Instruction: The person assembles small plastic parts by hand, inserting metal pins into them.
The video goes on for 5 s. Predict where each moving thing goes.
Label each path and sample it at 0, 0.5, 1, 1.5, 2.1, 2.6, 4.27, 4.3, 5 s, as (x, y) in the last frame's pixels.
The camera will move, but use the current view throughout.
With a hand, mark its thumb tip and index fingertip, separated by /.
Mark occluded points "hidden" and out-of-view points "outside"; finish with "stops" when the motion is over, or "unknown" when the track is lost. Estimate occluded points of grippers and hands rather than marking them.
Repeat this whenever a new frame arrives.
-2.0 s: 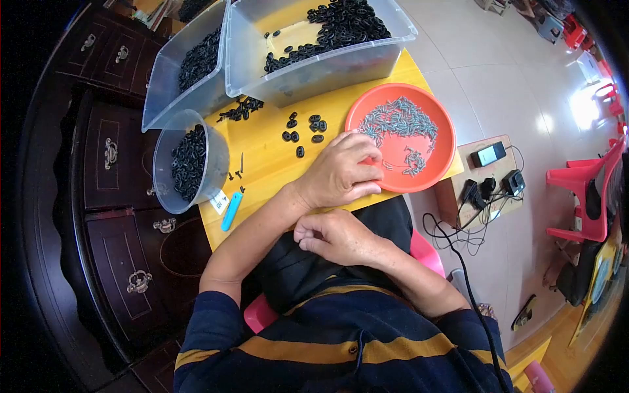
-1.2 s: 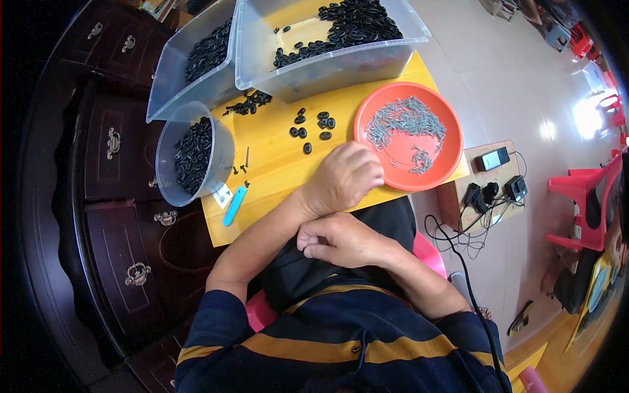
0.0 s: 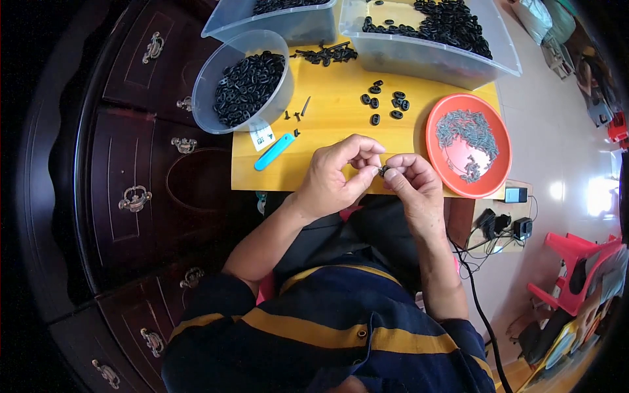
black oval plastic part: (374, 120) (374, 120) (374, 120) (374, 120) (380, 125) (385, 129) (385, 164) stops
left hand: (373, 169)/(379, 151) (370, 171)/(377, 152) (373, 169)/(378, 154) (375, 128)/(368, 115) (376, 125)/(370, 119) (376, 132)/(373, 128) (381, 175)/(392, 157) (382, 177)/(394, 158) (389, 185)/(403, 154)

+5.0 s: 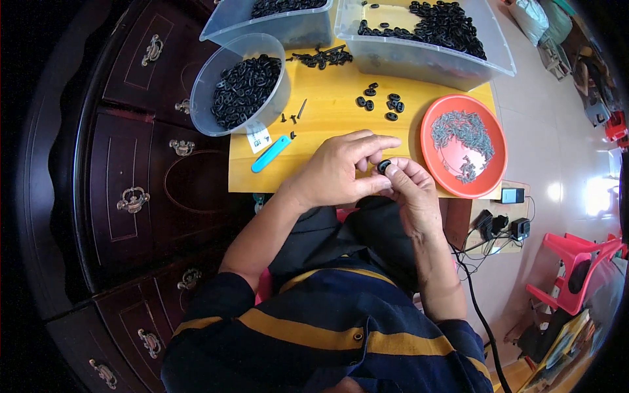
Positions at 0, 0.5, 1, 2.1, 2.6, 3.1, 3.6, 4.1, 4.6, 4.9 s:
black oval plastic part: (385, 168) (392, 165) (387, 167) (365, 169) (313, 58) hidden hidden hidden hidden hidden
black oval plastic part: (382, 166) (389, 165) (387, 165) (363, 167) (310, 54) hidden hidden hidden hidden hidden
left hand: (384, 186)/(397, 155) (387, 172)/(392, 153) (386, 171)/(390, 158) (362, 173)/(368, 166) (308, 54)/(314, 52) (313, 119)/(318, 116) (287, 25)/(295, 15) (362, 118)/(365, 107) (374, 87)/(368, 85) (371, 89)/(367, 89)
right hand: (391, 167)/(384, 165) (404, 161)/(393, 161) (399, 164)/(389, 166) (382, 171)/(375, 172) (374, 177)/(371, 174) (374, 177)/(371, 172) (376, 178)/(374, 175) (370, 179)/(366, 176) stops

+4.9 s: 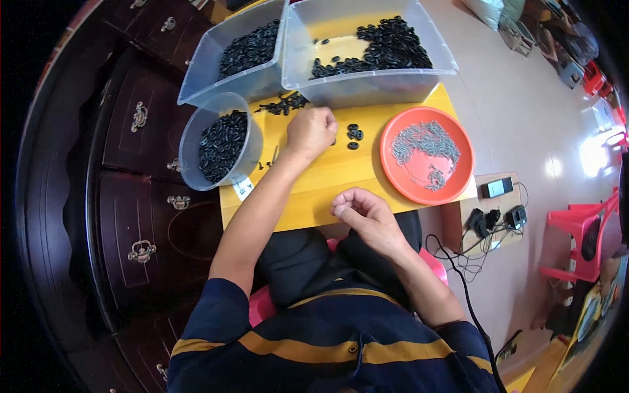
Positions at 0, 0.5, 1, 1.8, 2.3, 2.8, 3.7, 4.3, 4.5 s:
small metal pin: hidden hidden hidden hidden hidden hidden (340, 179) (344, 188) (342, 197)
left hand: (334, 124)/(330, 124) (350, 185)/(349, 180) (353, 184)/(355, 177) (402, 200)/(413, 174) (399, 196)/(408, 175) (403, 197)/(397, 193) (334, 181)/(338, 178) (339, 192)/(342, 185) (339, 195)/(342, 184)
right hand: (338, 207)/(336, 206) (363, 181)/(355, 180) (357, 187)/(352, 183) (326, 238)/(326, 235) (324, 234)/(326, 230) (330, 245)/(330, 241) (346, 202)/(340, 197) (351, 198)/(353, 188) (350, 200)/(352, 190)

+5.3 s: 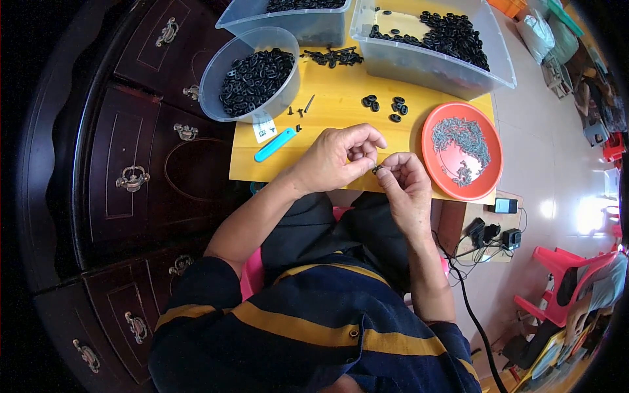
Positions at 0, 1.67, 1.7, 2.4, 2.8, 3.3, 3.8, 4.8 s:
black oval plastic part: (376, 169) (392, 162) (392, 162) (390, 164) (385, 165) (385, 166) (384, 165) (391, 162)
black oval plastic part: (395, 118) (396, 121) (396, 121) (378, 142) (375, 153) (378, 156) (380, 157) (389, 160)
left hand: (372, 160)/(379, 148) (394, 127)/(394, 119) (394, 127)/(393, 120) (375, 147)/(382, 139) (374, 161)/(382, 148) (375, 166)/(386, 150) (377, 166)/(390, 152) (393, 176)/(405, 144)
right hand: (381, 171)/(386, 164) (398, 162)/(401, 156) (398, 162)/(401, 156) (395, 165)/(397, 158) (391, 165)/(392, 159) (390, 166)/(390, 160) (389, 166)/(390, 159) (395, 161)/(387, 160)

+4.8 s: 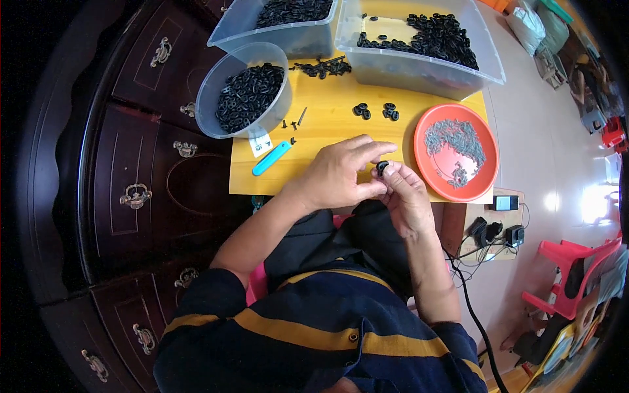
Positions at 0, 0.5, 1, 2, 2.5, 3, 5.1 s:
left hand: (386, 183)/(396, 150) (383, 176)/(389, 158) (386, 175)/(389, 161) (377, 175)/(380, 167) (288, 25)/(280, 9) (387, 125)/(386, 114) (434, 166)/(431, 158)
right hand: (388, 167)/(380, 167) (397, 165)/(387, 165) (396, 165)/(387, 168) (387, 169)/(379, 173) (362, 185)/(360, 184) (361, 187)/(360, 184) (347, 198)/(352, 195)

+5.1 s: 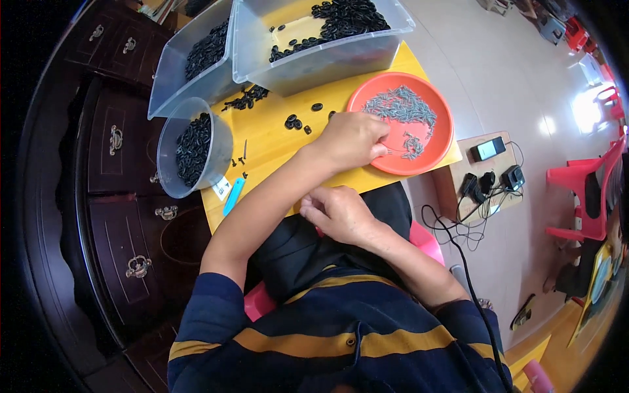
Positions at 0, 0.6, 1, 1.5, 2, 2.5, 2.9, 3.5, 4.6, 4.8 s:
black oval plastic part: hidden hidden hidden hidden hidden (326, 193) (327, 187) (329, 173) stops
left hand: (383, 147)/(378, 139) (391, 143)/(393, 138) (392, 138)/(392, 135) (366, 131)/(362, 125) (311, 182)/(305, 177) (312, 188)/(308, 179) (311, 180)/(311, 174) (310, 173)/(310, 170) (314, 176)/(310, 175) (314, 176)/(311, 176)
right hand: (306, 210)/(311, 206) (308, 207)/(313, 203) (309, 206)/(312, 202) (316, 187)/(319, 186) (317, 184)/(315, 186) (322, 181)/(317, 185) (324, 175)/(319, 180) (328, 173)/(326, 165) (328, 178)/(329, 169) (328, 177)/(330, 169)

